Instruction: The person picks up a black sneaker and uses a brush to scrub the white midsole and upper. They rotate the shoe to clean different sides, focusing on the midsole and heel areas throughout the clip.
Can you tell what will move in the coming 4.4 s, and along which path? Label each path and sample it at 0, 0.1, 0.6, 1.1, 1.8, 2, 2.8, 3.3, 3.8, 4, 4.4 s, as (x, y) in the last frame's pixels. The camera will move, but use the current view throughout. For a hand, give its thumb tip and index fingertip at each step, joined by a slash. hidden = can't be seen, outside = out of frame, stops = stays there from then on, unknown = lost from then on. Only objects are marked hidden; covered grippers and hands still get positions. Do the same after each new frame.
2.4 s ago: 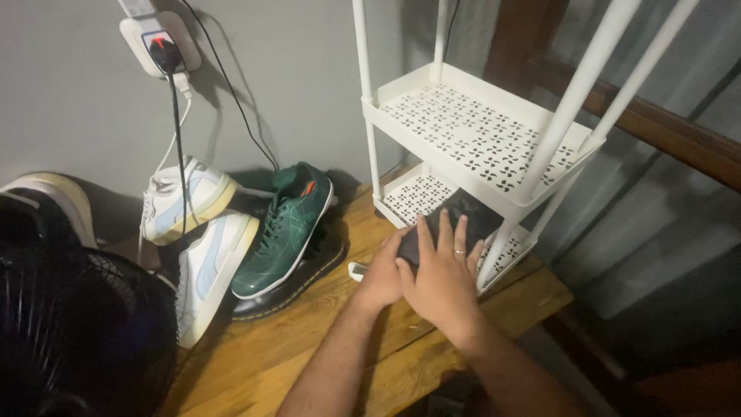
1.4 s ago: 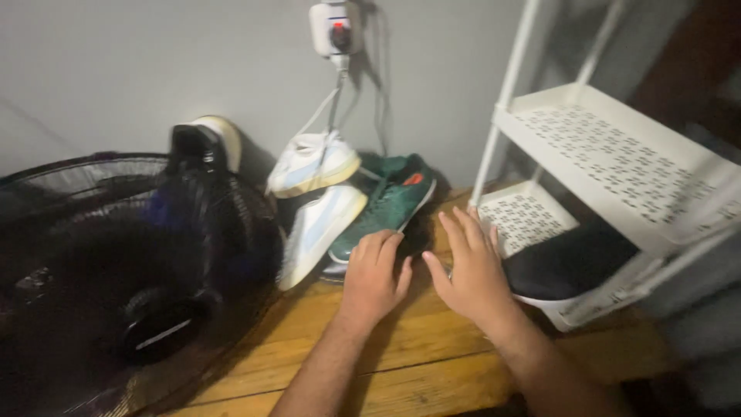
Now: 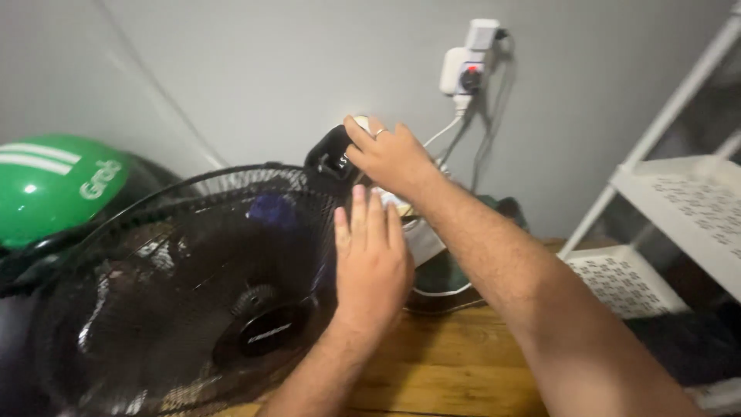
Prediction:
black sneaker with white midsole: (336, 156) (330, 154) (303, 142) (311, 195) (321, 216) (329, 220) (349, 247) (378, 236) (371, 293) (365, 294) (334, 242)
left hand: (397, 236)/(392, 204) (389, 242)/(378, 207) (376, 251)/(346, 210) (367, 232)/(311, 219) (356, 261)/(311, 224) (363, 271)/(314, 231) (359, 276)/(325, 234) (373, 293)/(376, 286) (386, 339)/(367, 278) (360, 299)/(351, 297) (315, 245)/(309, 253)
right hand: (359, 148)/(360, 155) (354, 142)/(354, 150) (362, 153)/(369, 139) (374, 227)/(387, 217) (380, 263)/(376, 240) (368, 264)/(374, 245) (370, 224)/(359, 219) (359, 248)/(351, 246) (369, 237)/(363, 233) (356, 235)/(352, 229) (421, 265)/(425, 263)

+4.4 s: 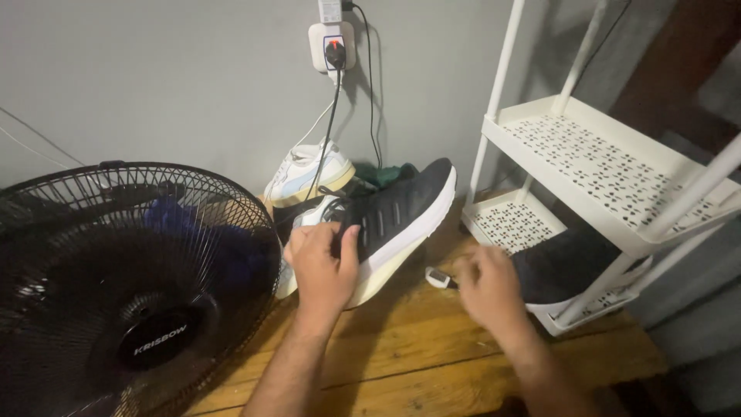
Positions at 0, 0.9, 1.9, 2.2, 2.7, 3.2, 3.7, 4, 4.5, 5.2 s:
black sneaker with white midsole: (376, 229) (362, 191) (361, 193) (365, 196) (370, 202) stops
white shoe brush with black handle: (446, 281) (439, 274) (450, 178) (440, 166) (447, 163) (417, 186) (442, 160) (445, 157) (421, 184) (433, 168)
left hand: (353, 231)/(346, 240) (338, 200)/(333, 211) (327, 194)/(321, 213) (329, 191)/(322, 213) (336, 194)/(332, 216) stops
right hand: (462, 260)/(466, 259) (453, 287)/(454, 271) (458, 202)/(457, 192) (448, 192)/(455, 173) (462, 178)/(456, 170) (428, 200)/(425, 197) (450, 179)/(450, 171) (453, 179)/(452, 174) (434, 204)/(433, 204) (444, 191)/(443, 192)

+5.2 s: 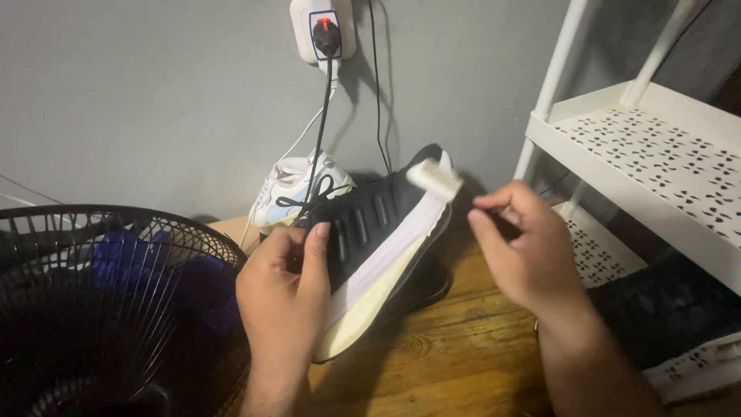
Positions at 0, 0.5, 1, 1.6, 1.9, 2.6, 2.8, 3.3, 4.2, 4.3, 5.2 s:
black sneaker with white midsole: (368, 241) (362, 235) (360, 234) (358, 229) (357, 229) (360, 232) (361, 231) (368, 241) stops
white shoe brush with black handle: (462, 197) (470, 198) (475, 187) (451, 206) (452, 207) (483, 183) (452, 212) (481, 185) (478, 184) (471, 203) (479, 183)
left hand: (320, 229)/(315, 261) (311, 229)/(307, 262) (310, 230)/(308, 261) (305, 228)/(305, 257) (306, 229)/(306, 256) (310, 228)/(310, 255) (309, 229)/(308, 261) (317, 231)/(313, 265) stops
right hand: (474, 221)/(474, 223) (484, 221)/(489, 219) (485, 210)/(489, 206) (466, 226)/(467, 225) (470, 230)/(467, 224) (495, 207)/(501, 200) (470, 235)/(471, 235) (496, 208)/(496, 202) (491, 213)/(488, 192) (490, 232)/(479, 212) (512, 209)/(490, 182)

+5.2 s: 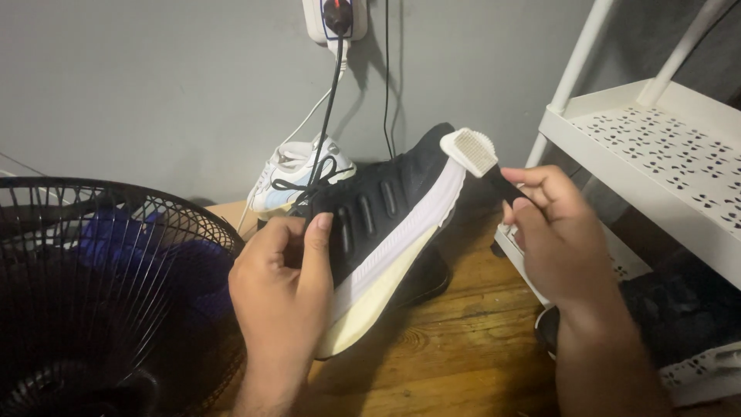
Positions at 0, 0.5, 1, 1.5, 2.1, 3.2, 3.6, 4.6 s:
white shoe brush with black handle: (491, 175) (464, 221) (456, 221) (478, 199) (470, 239) (482, 194) (504, 176) (504, 175)
right hand: (525, 204)/(502, 174) (480, 242)/(471, 249) (474, 242)/(448, 245) (491, 223)/(476, 239) (498, 219)/(476, 225) (502, 220)/(497, 205) (522, 202)/(523, 189) (517, 199)/(514, 191)

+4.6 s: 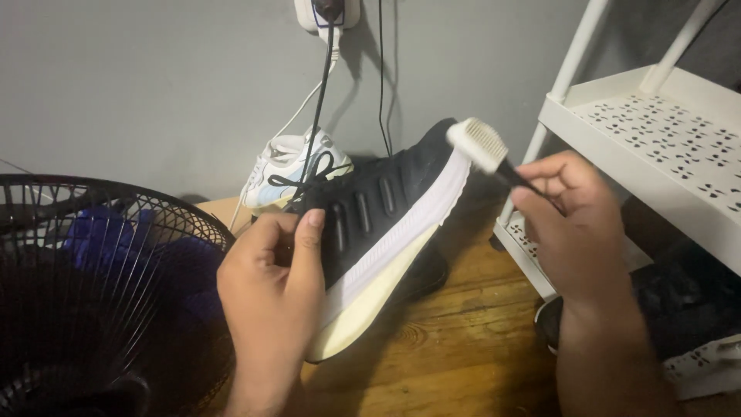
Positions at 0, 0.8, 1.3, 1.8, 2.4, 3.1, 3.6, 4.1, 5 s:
white shoe brush with black handle: (502, 168) (486, 188) (504, 160) (493, 167) (478, 182) (493, 168) (462, 193) (491, 172) (489, 176)
right hand: (516, 193)/(513, 184) (503, 210)/(502, 212) (519, 183)/(518, 174) (506, 189)/(502, 192) (495, 204)/(493, 192) (509, 189)/(509, 182) (477, 215)/(469, 206) (503, 196)/(497, 186) (506, 199)/(498, 189)

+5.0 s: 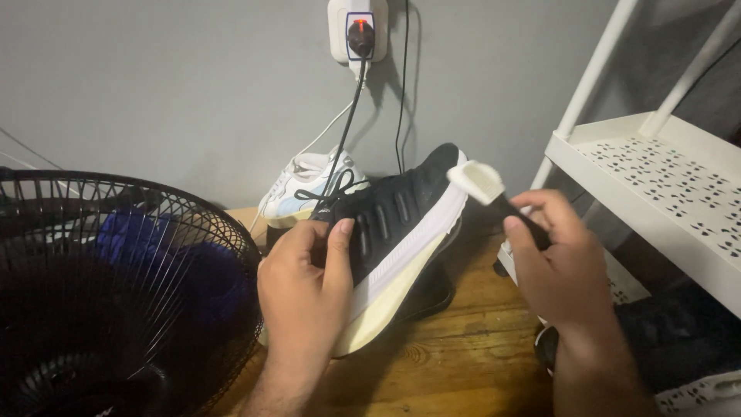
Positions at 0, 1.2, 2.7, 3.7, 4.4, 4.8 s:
white shoe brush with black handle: (499, 202) (477, 231) (514, 192) (502, 200) (507, 197) (496, 209)
right hand: (515, 224)/(507, 214) (496, 246)/(487, 247) (527, 214)/(526, 205) (515, 223)/(512, 212) (521, 219)/(523, 212) (513, 228)/(511, 220)

